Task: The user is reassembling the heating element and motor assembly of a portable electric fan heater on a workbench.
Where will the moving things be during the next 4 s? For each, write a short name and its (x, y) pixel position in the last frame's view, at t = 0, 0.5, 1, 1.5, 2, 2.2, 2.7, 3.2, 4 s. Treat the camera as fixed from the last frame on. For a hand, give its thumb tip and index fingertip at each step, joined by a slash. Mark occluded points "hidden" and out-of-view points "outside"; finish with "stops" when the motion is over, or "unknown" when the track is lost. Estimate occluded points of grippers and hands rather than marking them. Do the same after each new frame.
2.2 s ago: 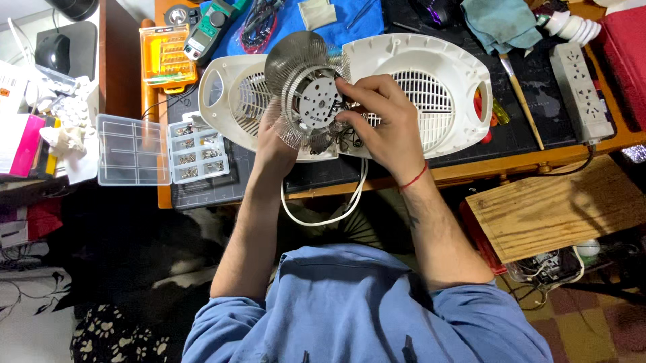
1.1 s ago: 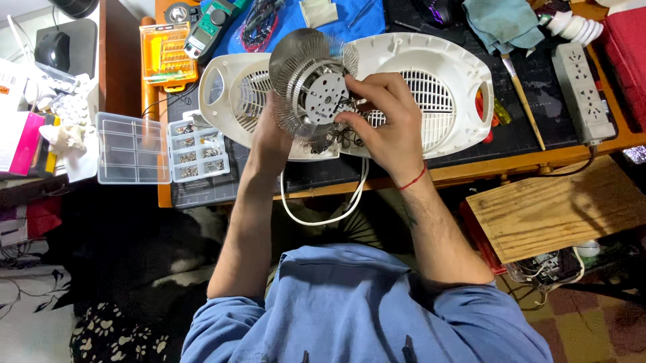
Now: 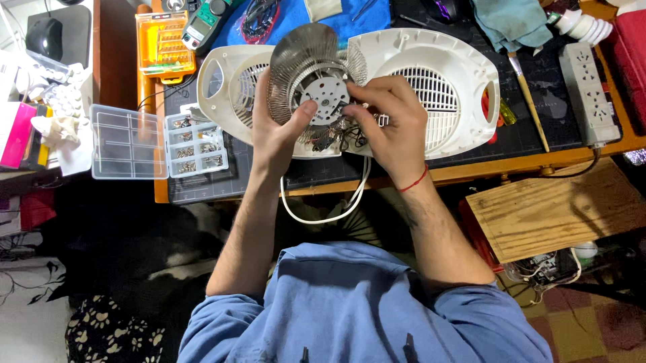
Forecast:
round finned heating element and motor assembly: (317, 91) (318, 85) (321, 77) (314, 77) (311, 80) (312, 81) (307, 80) stops
left hand: (314, 108)/(278, 62) (320, 103)/(291, 63) (329, 111)/(280, 56) (318, 103)/(273, 59) (318, 118)/(267, 67) (319, 117)/(275, 71) (319, 114)/(283, 75) (309, 113)/(281, 81) (314, 105)/(281, 73)
right hand: (344, 102)/(349, 85) (349, 94)/(354, 89) (351, 87)/(356, 82) (347, 91)/(345, 84) (337, 94)/(341, 86) (337, 94)/(341, 80) (328, 102)/(327, 75) (318, 109)/(327, 68) (331, 94)/(331, 73)

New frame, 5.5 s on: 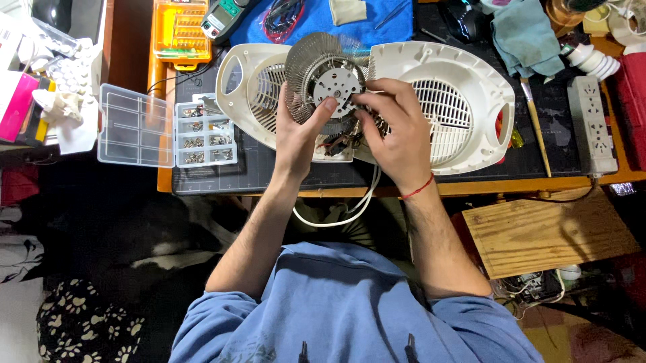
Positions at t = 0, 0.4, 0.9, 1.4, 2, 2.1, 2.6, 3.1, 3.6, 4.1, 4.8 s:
left hand: (336, 102)/(285, 79) (326, 111)/(298, 82) (339, 110)/(308, 77) (322, 115)/(291, 86) (339, 116)/(309, 83) (331, 117)/(302, 86) (320, 113)/(292, 85) (321, 116)/(291, 85) (326, 115)/(296, 79) (327, 117)/(284, 86) (327, 122)/(292, 88)
right hand: (359, 108)/(356, 96) (362, 105)/(361, 100) (366, 107)/(369, 100) (361, 109)/(368, 86) (342, 118)/(366, 81) (342, 117)/(365, 81) (356, 110)/(369, 80) (358, 114)/(368, 84) (349, 115)/(371, 55) (352, 114)/(378, 54) (340, 121)/(351, 88)

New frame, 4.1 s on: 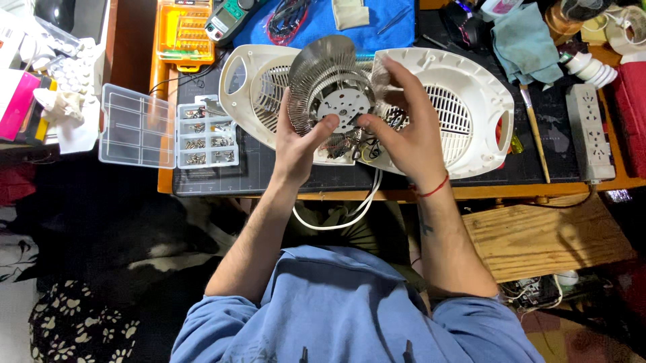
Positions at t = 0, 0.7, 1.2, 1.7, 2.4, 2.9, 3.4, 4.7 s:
left hand: (330, 120)/(287, 89) (329, 125)/(295, 91) (332, 118)/(304, 81) (327, 111)/(292, 83) (315, 118)/(287, 90) (319, 119)/(304, 88) (334, 111)/(313, 76) (333, 118)/(298, 84)
right hand: (355, 117)/(383, 59) (344, 124)/(356, 92) (343, 126)/(358, 90) (353, 118)/(384, 66) (336, 106)/(337, 65) (336, 115)/(344, 59) (354, 109)/(365, 61) (349, 117)/(358, 49)

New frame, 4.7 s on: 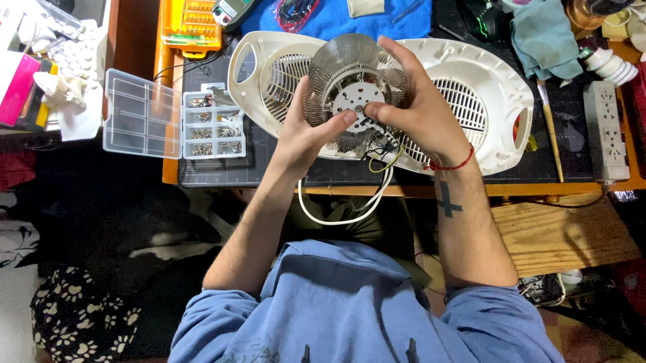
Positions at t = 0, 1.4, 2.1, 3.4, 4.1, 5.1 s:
round finned heating element and motor assembly: (356, 94) (343, 89) (360, 90) (348, 88) (358, 94) (328, 94)
left hand: (350, 112)/(312, 74) (343, 104)/(330, 80) (371, 110)/(336, 68) (355, 105)/(320, 71) (353, 112)/(320, 86) (327, 110)/(290, 79)
right hand: (368, 111)/(379, 39) (349, 121)/(373, 75) (367, 121)/(394, 77) (358, 120)/(384, 75) (366, 128)/(378, 90) (348, 129)/(355, 94)

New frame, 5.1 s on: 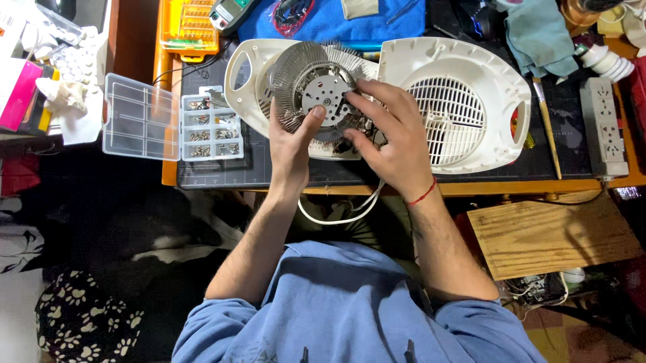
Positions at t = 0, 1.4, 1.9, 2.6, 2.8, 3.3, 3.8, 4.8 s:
round finned heating element and motor assembly: (321, 95) (318, 95) (318, 96) (315, 97) (305, 99) (300, 99) stops
left hand: (321, 110)/(284, 81) (314, 107)/(295, 82) (314, 109)/(273, 82) (271, 117)/(268, 103) (246, 120)/(244, 107) (208, 118)/(210, 113) (207, 114)/(209, 115) (223, 95)/(218, 118)
right hand: (341, 128)/(347, 93) (329, 98)/(323, 67) (327, 100)/(320, 48) (322, 100)/(318, 36) (314, 103)/(309, 34) (306, 100)/(294, 34) stops

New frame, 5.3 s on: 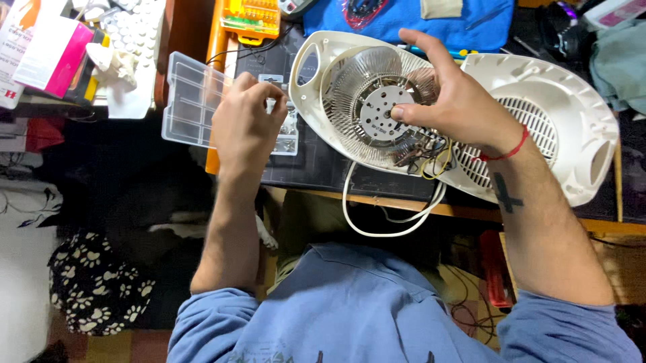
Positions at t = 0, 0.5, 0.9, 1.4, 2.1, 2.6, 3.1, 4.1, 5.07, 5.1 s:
round finned heating element and motor assembly: (384, 109) (416, 113) (417, 113) (418, 112) stops
small metal screw: (286, 98) (403, 112) (409, 110) (411, 109) (416, 109) stops
left hand: (287, 98)/(280, 100) (396, 111)/(396, 113) (396, 115)/(403, 114) (404, 111)/(407, 107) (408, 107)/(410, 107) (409, 111)/(417, 106) (416, 113)/(409, 109) (412, 112)/(405, 113) (411, 110)/(414, 110) (411, 111)/(414, 110)
right hand: (393, 113)/(397, 33) (421, 120)/(443, 38) (428, 122)/(454, 41) (427, 123)/(456, 39) (431, 118)/(460, 40) stops

